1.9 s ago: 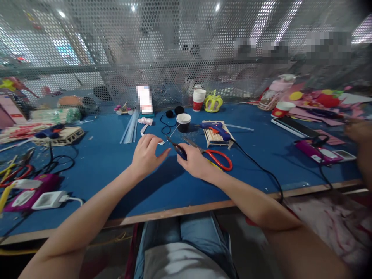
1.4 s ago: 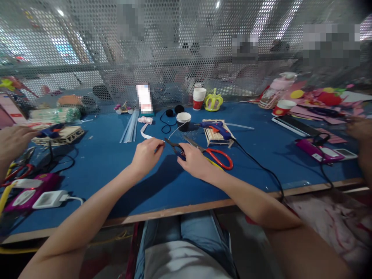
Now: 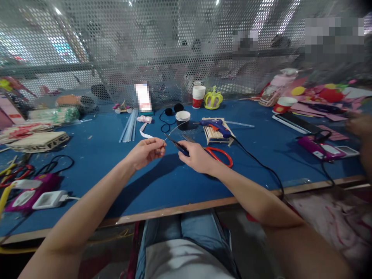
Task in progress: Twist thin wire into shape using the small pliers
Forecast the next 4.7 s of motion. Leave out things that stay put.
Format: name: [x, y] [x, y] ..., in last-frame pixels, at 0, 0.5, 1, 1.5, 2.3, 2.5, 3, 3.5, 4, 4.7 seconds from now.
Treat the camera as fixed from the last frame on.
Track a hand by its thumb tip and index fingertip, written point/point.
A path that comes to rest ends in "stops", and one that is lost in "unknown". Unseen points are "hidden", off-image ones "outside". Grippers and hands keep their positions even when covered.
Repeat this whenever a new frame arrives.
right hand: [179, 153]/[174, 149] [180, 152]/[177, 148] [180, 151]/[177, 147] [180, 153]/[176, 149] [179, 153]/[176, 149] [179, 152]/[175, 150] [176, 155]/[173, 149] [177, 154]/[173, 152] [175, 156]/[172, 156] [178, 153]/[174, 149]

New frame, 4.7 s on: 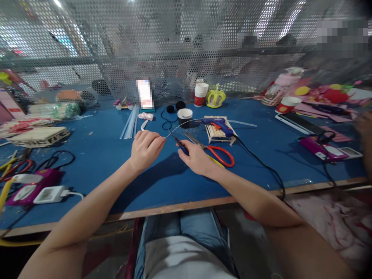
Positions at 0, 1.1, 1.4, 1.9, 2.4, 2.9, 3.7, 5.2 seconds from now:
small blue-handled pliers: [183, 146] [182, 147] [183, 147] [183, 147] [179, 162] [181, 152] [192, 135] [182, 147]
thin silver wire: [178, 126] [178, 126] [179, 125] [178, 126] [164, 141] [130, 122] [179, 148] [164, 137]
left hand: [164, 142]/[163, 141] [164, 143]/[163, 146] [166, 140]/[162, 145] [166, 139]/[163, 145] [156, 140]/[164, 134] [151, 135]/[156, 134] [177, 152]/[178, 155] [165, 140]/[165, 141]
right hand: [179, 151]/[176, 147] [179, 151]/[176, 147] [179, 151]/[176, 147] [179, 151]/[176, 147] [179, 169]/[172, 168] [182, 156]/[173, 156] [182, 144]/[181, 134] [175, 153]/[174, 146]

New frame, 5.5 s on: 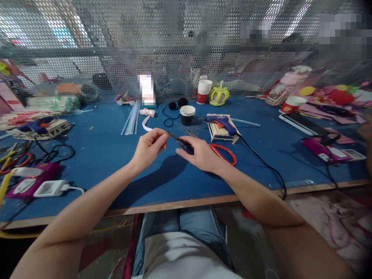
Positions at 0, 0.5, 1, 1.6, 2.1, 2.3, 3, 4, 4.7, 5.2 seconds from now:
thin silver wire: [167, 133] [167, 133] [166, 133] [167, 135] [169, 138] [168, 136] [151, 165] [150, 171] stops
left hand: [168, 136]/[168, 139] [167, 137]/[167, 139] [163, 139]/[167, 138] [169, 137]/[168, 141] [170, 136]/[167, 139] [171, 137]/[167, 141] [169, 143]/[167, 145] [170, 145]/[168, 148] [171, 146]/[170, 149] [169, 139]/[167, 142]
right hand: [177, 150]/[176, 142] [177, 151]/[175, 144] [176, 152]/[174, 146] [177, 150]/[175, 142] [178, 152]/[175, 145] [176, 153]/[175, 144] [181, 153]/[176, 140] [184, 154]/[177, 142] [186, 154]/[177, 143] [179, 151]/[176, 142]

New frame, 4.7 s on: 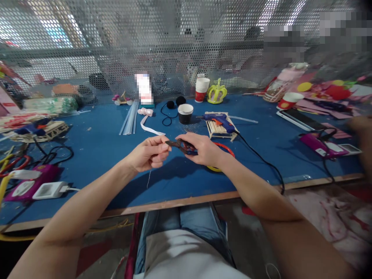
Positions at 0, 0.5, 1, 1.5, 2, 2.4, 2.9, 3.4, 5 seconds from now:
small blue-handled pliers: [184, 146] [181, 144] [182, 144] [183, 146] [182, 143] [182, 144] [182, 144] [183, 145] [187, 73]
left hand: [169, 145]/[168, 148] [167, 138]/[165, 141] [168, 139]/[165, 141] [168, 145]/[167, 147] [169, 139]/[165, 142] [168, 141]/[164, 143] [170, 139]/[167, 142] [171, 140]/[168, 143] [164, 128]/[163, 127]
right hand: [184, 153]/[175, 141] [177, 149]/[174, 140] [179, 149]/[175, 142] [183, 153]/[174, 142] [177, 151]/[175, 140] [177, 152]/[174, 140] [177, 150]/[175, 143] [177, 150]/[176, 143] [174, 76]/[178, 79]

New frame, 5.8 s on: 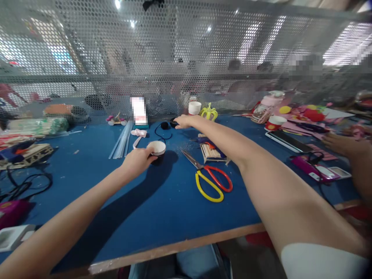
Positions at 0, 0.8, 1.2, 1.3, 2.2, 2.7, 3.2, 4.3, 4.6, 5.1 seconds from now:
small blue-handled pliers: [174, 123] [178, 135] stops
thin silver wire: hidden [165, 161] [161, 208] [162, 208] [171, 179] [174, 175] [173, 173] [179, 165] [179, 159] [181, 156]
left hand: [155, 157]/[152, 154] [163, 166]/[161, 166] [169, 176]/[171, 182] [169, 178]/[173, 182] [174, 182]/[172, 184] [175, 185]/[175, 186] [174, 183]/[174, 185] [174, 181]/[175, 184] [176, 185]/[174, 186] [174, 184]/[173, 190]
right hand: [177, 131]/[175, 122] [169, 167]/[168, 165] [171, 172]/[172, 173] [172, 171]/[172, 172] [172, 172]/[171, 172] [176, 164]/[177, 164] [170, 173]/[174, 173] [173, 168]/[175, 168] [170, 174]/[172, 173] [170, 172]/[172, 171]

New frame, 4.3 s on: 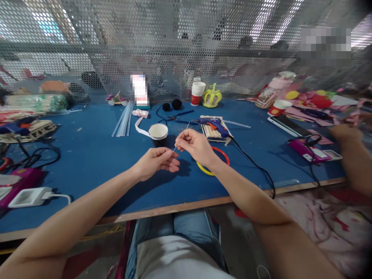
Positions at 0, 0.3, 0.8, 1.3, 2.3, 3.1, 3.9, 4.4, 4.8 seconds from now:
thin silver wire: [181, 139] [181, 134] [183, 131] [182, 134] [183, 135] [176, 146] [171, 147] stops
left hand: [176, 153]/[177, 157] [177, 157]/[176, 159] [176, 156]/[174, 162] [174, 154]/[174, 163] [172, 156]/[173, 164] [173, 157]/[174, 164] [172, 148]/[171, 155] stops
right hand: [175, 141]/[177, 142] [172, 147]/[174, 147] [172, 145]/[174, 145] [171, 147]/[173, 148] [175, 139]/[175, 143] [179, 133]/[179, 137] [172, 144]/[173, 146] [171, 144]/[172, 146] [174, 138]/[174, 141]

